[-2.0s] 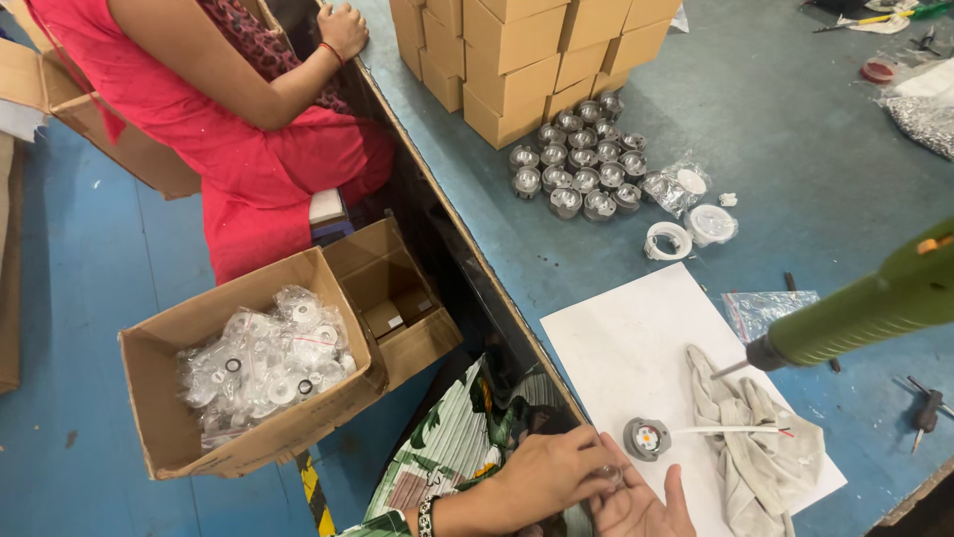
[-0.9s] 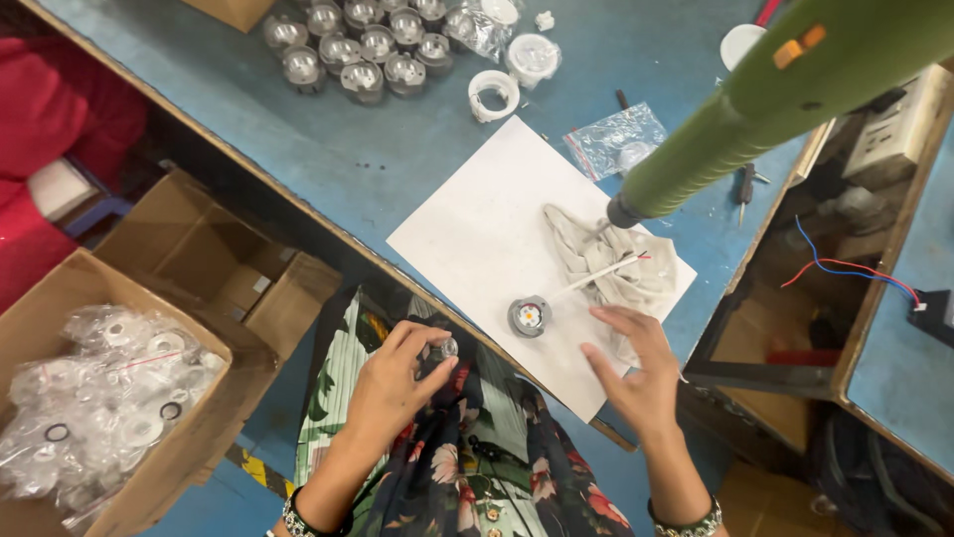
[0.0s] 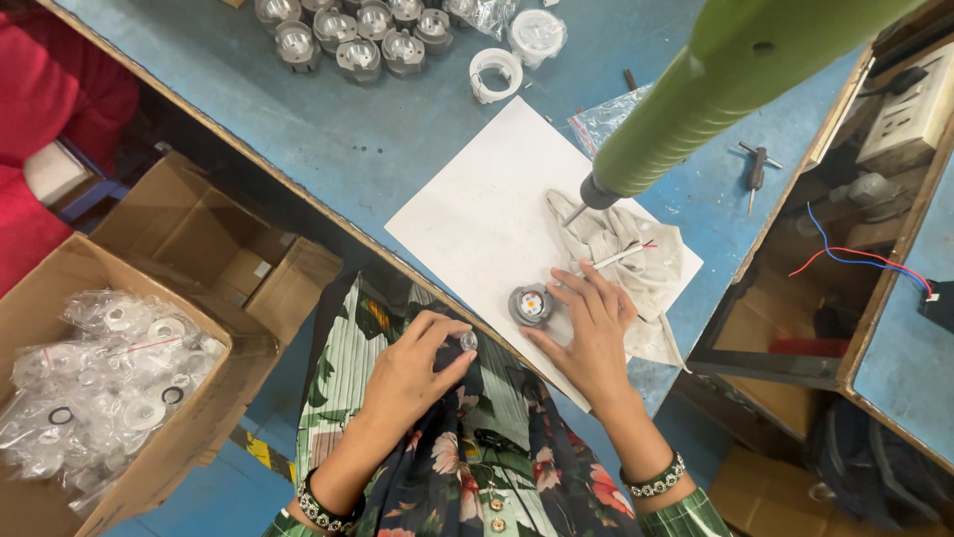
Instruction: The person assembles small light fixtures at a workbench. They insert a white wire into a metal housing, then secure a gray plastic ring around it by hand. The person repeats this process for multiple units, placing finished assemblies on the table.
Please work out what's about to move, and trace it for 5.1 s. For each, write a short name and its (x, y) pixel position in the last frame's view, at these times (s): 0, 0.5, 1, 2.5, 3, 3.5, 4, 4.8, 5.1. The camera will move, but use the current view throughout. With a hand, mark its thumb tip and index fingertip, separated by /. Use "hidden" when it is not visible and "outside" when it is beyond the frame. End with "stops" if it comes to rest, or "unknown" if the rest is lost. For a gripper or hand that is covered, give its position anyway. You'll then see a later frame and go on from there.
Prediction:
gray metal light housing with white wire: (531, 306) (535, 310) (526, 316) (518, 320) stops
small clear plastic lens: (467, 340) (479, 329) (518, 317) stops
left hand: (471, 359)/(463, 329) (480, 347)/(477, 323) (512, 330)/(516, 309) (496, 325)/(495, 319) (493, 326)/(497, 321) (496, 329)/(499, 320) (499, 327)/(498, 309) (506, 320)/(495, 311) (515, 322)/(494, 297)
right hand: (525, 332)/(551, 288) (535, 332)/(552, 288) (508, 344)/(530, 295) (498, 350)/(520, 295) (495, 349)/(520, 296) (502, 349)/(523, 302) (499, 349)/(520, 305) (506, 350)/(520, 319) (509, 351)/(524, 322)

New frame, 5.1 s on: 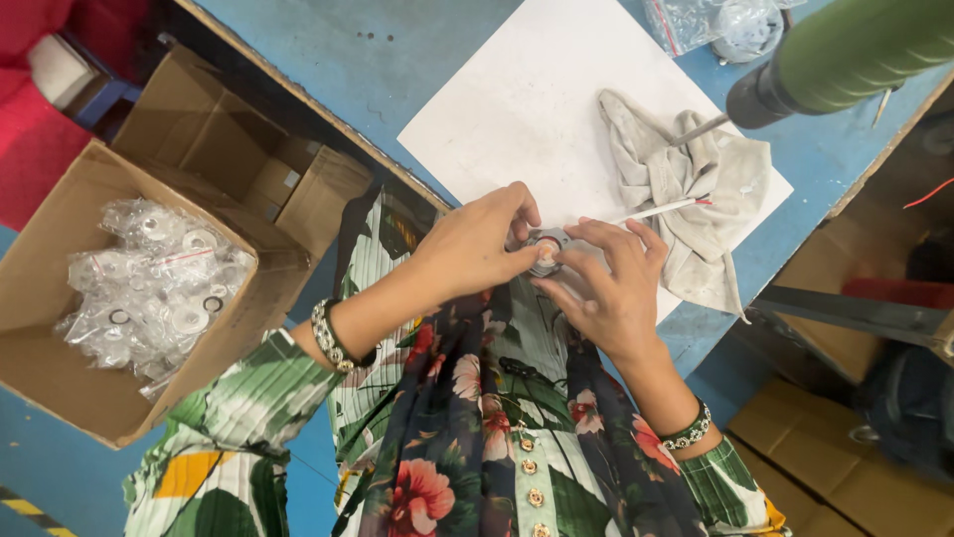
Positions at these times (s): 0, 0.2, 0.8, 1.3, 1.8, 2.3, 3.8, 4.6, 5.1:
left hand: (548, 253)/(525, 223) (550, 253)/(528, 224) (552, 255)/(530, 228) (552, 251)/(529, 232) (548, 251)/(529, 230) (553, 250)/(530, 229) (505, 309)/(510, 299) (527, 285)/(545, 247) (532, 271)/(542, 246)
right hand: (540, 283)/(559, 253) (541, 285)/(556, 258) (540, 281)/(568, 255) (542, 283)/(562, 248) (543, 282)/(564, 251) (542, 281)/(560, 252) (529, 321)/(546, 281) (544, 295)/(594, 209) (534, 291)/(577, 212)

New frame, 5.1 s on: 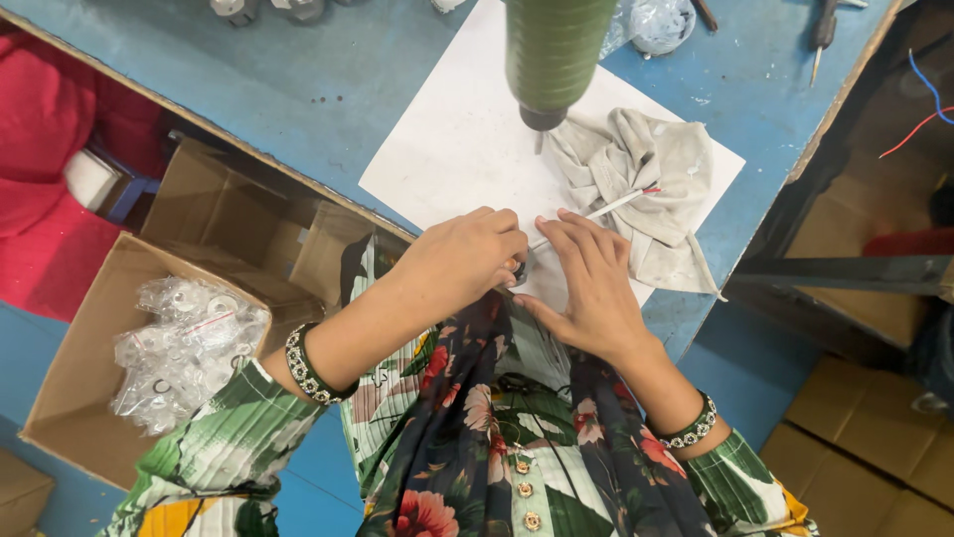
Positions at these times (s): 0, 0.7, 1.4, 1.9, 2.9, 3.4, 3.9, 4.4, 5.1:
gray metal light housing with white wire: (520, 270) (516, 264) (521, 258) (518, 260) (525, 255) (525, 260) (507, 256) (519, 297) (524, 325)
small clear plastic lens: hidden hidden hidden (513, 260) (515, 261) (516, 261) (494, 257) (505, 304) hidden
black plastic retaining ring: (517, 270) (515, 266) (517, 261) (518, 258) (524, 255) (526, 258) (506, 249) (523, 294) (499, 338)
left hand: (511, 284)/(516, 259) (506, 278)/(501, 269) (514, 269)/(510, 250) (506, 265)/(497, 243) (519, 253)/(505, 239) (517, 253)/(505, 244) (488, 236)/(497, 232) (495, 304)/(490, 283) (483, 358)/(478, 340)
right hand: (520, 304)/(542, 221) (526, 294)/(535, 239) (529, 291)/(537, 233) (533, 288)/(533, 256) (534, 286)/(532, 259) (527, 292)/(540, 232) (510, 287)/(551, 213) (588, 252)/(517, 256) (572, 287)/(510, 302)

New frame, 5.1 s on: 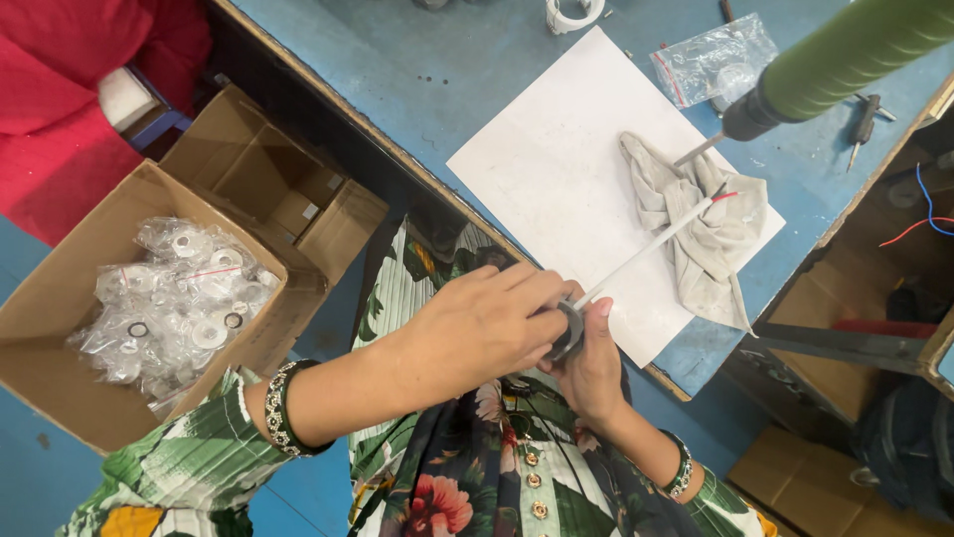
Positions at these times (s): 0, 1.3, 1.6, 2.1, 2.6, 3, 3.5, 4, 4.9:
gray metal light housing with white wire: (565, 328) (554, 328) (557, 330) (546, 331) (549, 322) (550, 317) (538, 383) (585, 391) (546, 343)
small clear plastic lens: hidden hidden hidden (539, 333) (549, 322) (550, 317) (539, 384) (585, 393) hidden
black plastic retaining ring: (562, 330) (551, 328) (555, 331) (540, 333) (526, 310) (503, 297) (481, 313) (521, 336) (540, 341)
left hand: (542, 347)/(542, 328) (521, 355)/(531, 332) (538, 357)/(538, 335) (526, 351)/(523, 341) (514, 324)/(517, 323) (497, 316)/(495, 310) (474, 333)/(470, 325) (514, 357)/(510, 348) (529, 365)/(527, 346)
right hand: (613, 303)/(547, 307) (603, 301)/(533, 299) (615, 319)/(540, 303) (598, 302)/(524, 299) (599, 282)/(522, 299) (608, 283)/(531, 289) (571, 323)/(505, 366) (616, 325)/(550, 385) (590, 335)/(536, 307)

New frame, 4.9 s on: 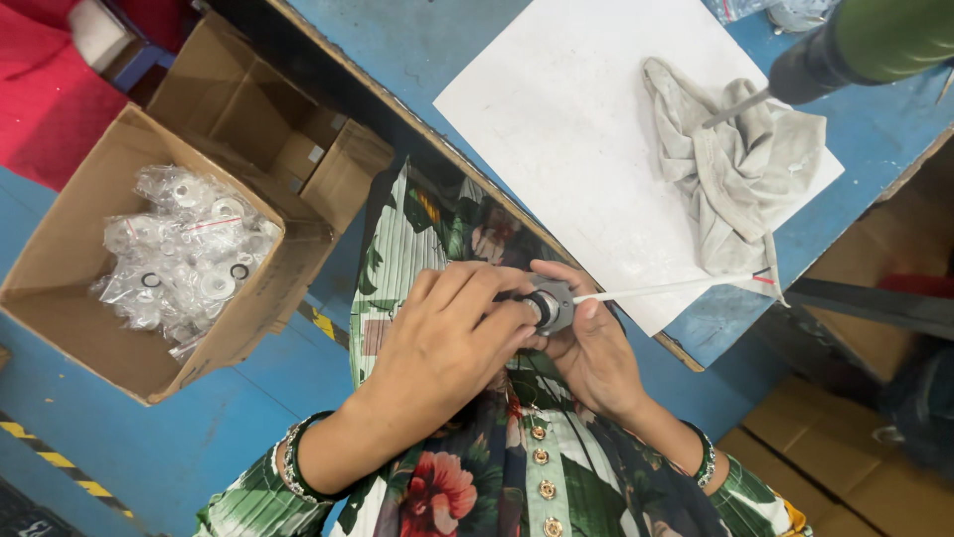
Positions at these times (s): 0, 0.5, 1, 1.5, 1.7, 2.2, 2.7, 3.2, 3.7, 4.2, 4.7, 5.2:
gray metal light housing with white wire: (549, 306) (546, 306) (544, 308) (543, 306) (543, 305) (540, 304) (535, 306) (532, 298) (531, 298) (533, 298) (532, 301) (536, 306)
left hand: (525, 335)/(522, 316) (508, 339)/(523, 321) (504, 338)/(527, 315) (513, 332)/(526, 307) (513, 335)/(524, 307) (515, 329)/(525, 298) (516, 326)/(523, 292) (509, 321)/(514, 299) (508, 319)/(524, 283) (507, 331)/(514, 306) (508, 329)/(524, 295) (516, 349)/(533, 323)
right hand: (596, 300)/(540, 265) (588, 304)/(537, 266) (585, 301)/(530, 266) (581, 299)/(525, 267) (582, 298)/(526, 268) (577, 297)/(523, 265) (568, 297)/(516, 272) (568, 282)/(511, 263) (567, 281)/(505, 263) (564, 284)/(506, 268) stops

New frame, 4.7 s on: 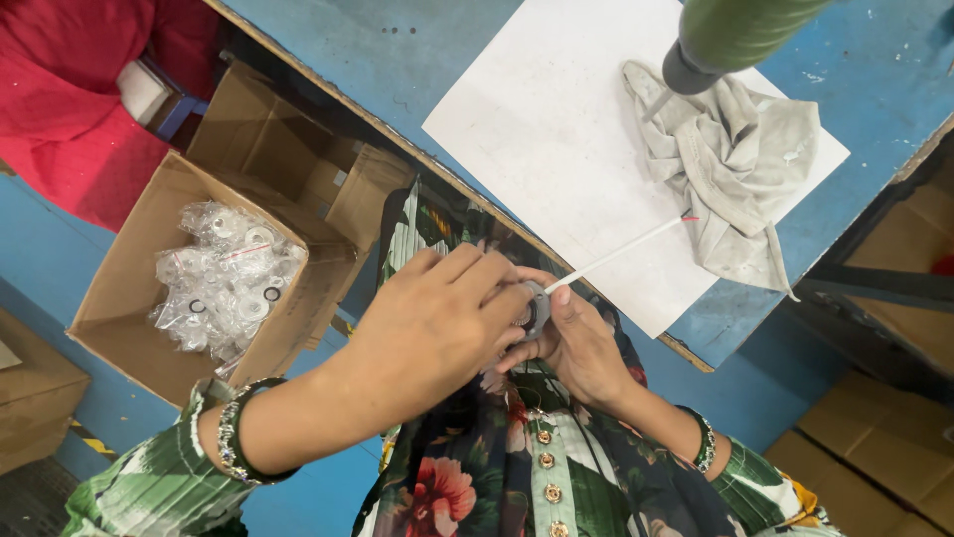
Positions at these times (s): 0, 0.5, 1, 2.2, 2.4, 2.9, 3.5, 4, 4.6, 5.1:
gray metal light housing with white wire: (535, 309) (538, 314) (542, 319) (559, 303) (556, 300) (560, 282) (554, 280) (552, 261) (544, 274) (545, 253)
black plastic retaining ring: (529, 313) hidden hidden hidden hidden (551, 289) (546, 277) (542, 268) (535, 263) (530, 259)
left hand: (501, 338)/(514, 305) (508, 358)/(523, 332) (510, 359)/(523, 317) (517, 339)/(524, 308) (519, 323)/(529, 292) (534, 312)/(536, 280) (515, 297)/(520, 276) (533, 292)/(531, 258) (508, 293)/(516, 276) (515, 280)/(532, 242)
right hand: (567, 288)/(510, 276) (564, 291)/(502, 279) (583, 290)/(516, 280) (598, 266)/(523, 269) (597, 257)/(518, 266) (617, 268)/(536, 245) (595, 234)/(522, 253) (606, 264)/(546, 218) (589, 242)/(521, 231) (598, 226)/(532, 224)

